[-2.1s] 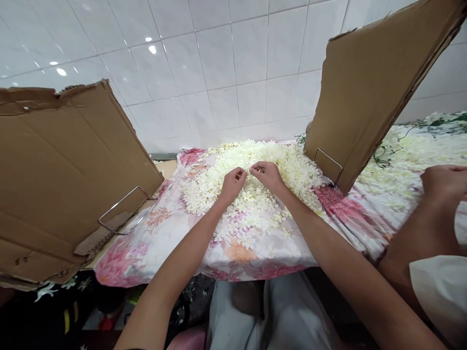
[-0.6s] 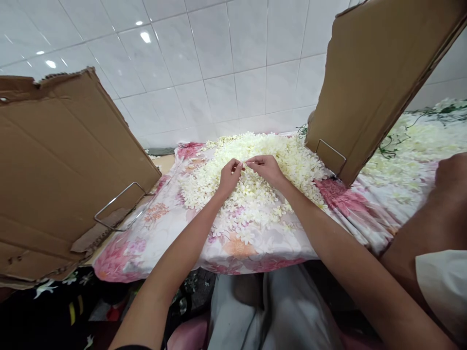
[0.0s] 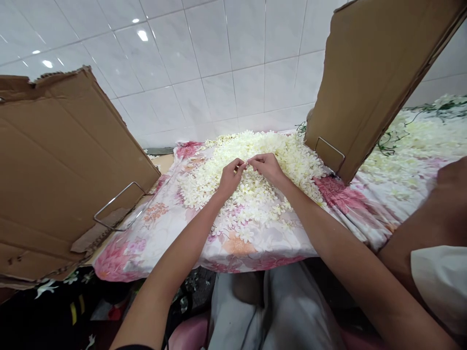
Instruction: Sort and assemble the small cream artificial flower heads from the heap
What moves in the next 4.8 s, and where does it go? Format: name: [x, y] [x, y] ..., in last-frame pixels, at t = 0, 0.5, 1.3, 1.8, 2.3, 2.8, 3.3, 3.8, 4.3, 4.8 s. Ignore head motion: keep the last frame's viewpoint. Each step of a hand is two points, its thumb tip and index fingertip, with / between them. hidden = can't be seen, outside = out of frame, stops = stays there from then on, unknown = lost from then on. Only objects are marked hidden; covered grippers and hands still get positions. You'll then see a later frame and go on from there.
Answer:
small cream flower head: [246, 163] [244, 165] [246, 164] [246, 166] [243, 166] [245, 165] [241, 169] [245, 166] [245, 167] [252, 154]
left hand: [247, 163]/[246, 170] [243, 162]/[241, 168] [247, 164]/[245, 171] [245, 167]/[243, 174] [241, 164]/[240, 170] [242, 165]/[242, 170] [241, 171]/[240, 174] [245, 168]/[243, 174] stops
right hand: [246, 161]/[248, 166] [250, 159]/[251, 163] [247, 162]/[250, 165] [244, 164]/[250, 169] [241, 166]/[250, 168] [242, 163]/[249, 168] [235, 172]/[245, 169] [241, 163]/[247, 166] [241, 164]/[250, 166] [249, 150]/[262, 166]

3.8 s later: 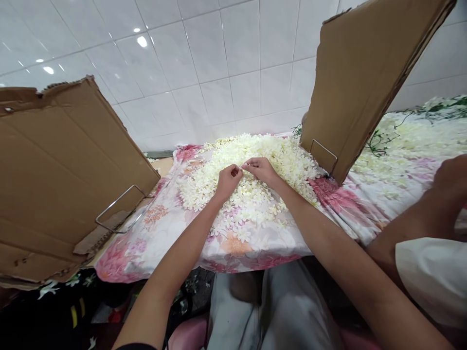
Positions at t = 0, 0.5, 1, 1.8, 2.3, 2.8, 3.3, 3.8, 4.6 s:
small cream flower head: [242, 168] [242, 169] [249, 156] hidden hidden hidden hidden hidden hidden
right hand: [238, 166]/[244, 168] [238, 167]/[247, 168] [245, 154]/[259, 168] [241, 165]/[246, 169] [242, 168]/[247, 165] [238, 171]/[243, 172] [239, 170]/[242, 170] [266, 166]/[266, 171] [249, 169]/[251, 171]

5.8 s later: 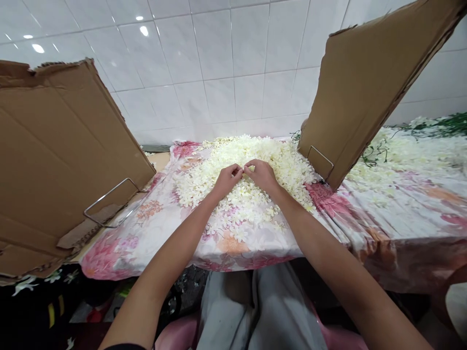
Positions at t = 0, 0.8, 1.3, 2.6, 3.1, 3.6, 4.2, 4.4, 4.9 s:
right hand: [245, 168]/[244, 169] [241, 164]/[244, 167] [239, 169]/[244, 169] [253, 156]/[256, 164] [238, 167]/[242, 167] [243, 165]/[243, 169] [244, 167]/[245, 170] [241, 168]/[245, 170] [240, 167]/[247, 169]

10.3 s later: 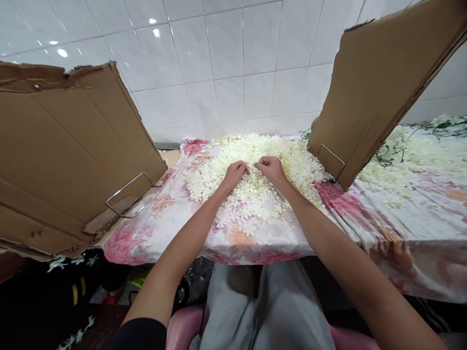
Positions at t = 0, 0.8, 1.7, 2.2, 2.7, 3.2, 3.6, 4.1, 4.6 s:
left hand: [247, 163]/[248, 173] [249, 164]/[249, 174] [250, 161]/[249, 173] [251, 163]/[249, 174] [253, 162]/[250, 172] [253, 170]/[251, 172] stops

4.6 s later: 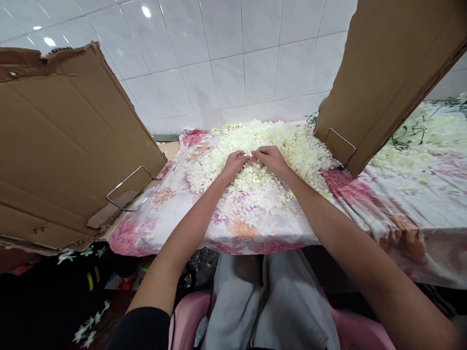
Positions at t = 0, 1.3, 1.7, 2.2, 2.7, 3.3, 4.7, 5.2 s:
left hand: [253, 156]/[248, 155] [257, 148]/[257, 157] [254, 146]/[252, 159] [251, 144]/[252, 160] [256, 149]/[256, 159] [255, 152]/[254, 161] [252, 152]/[251, 161] [252, 145]/[254, 162]

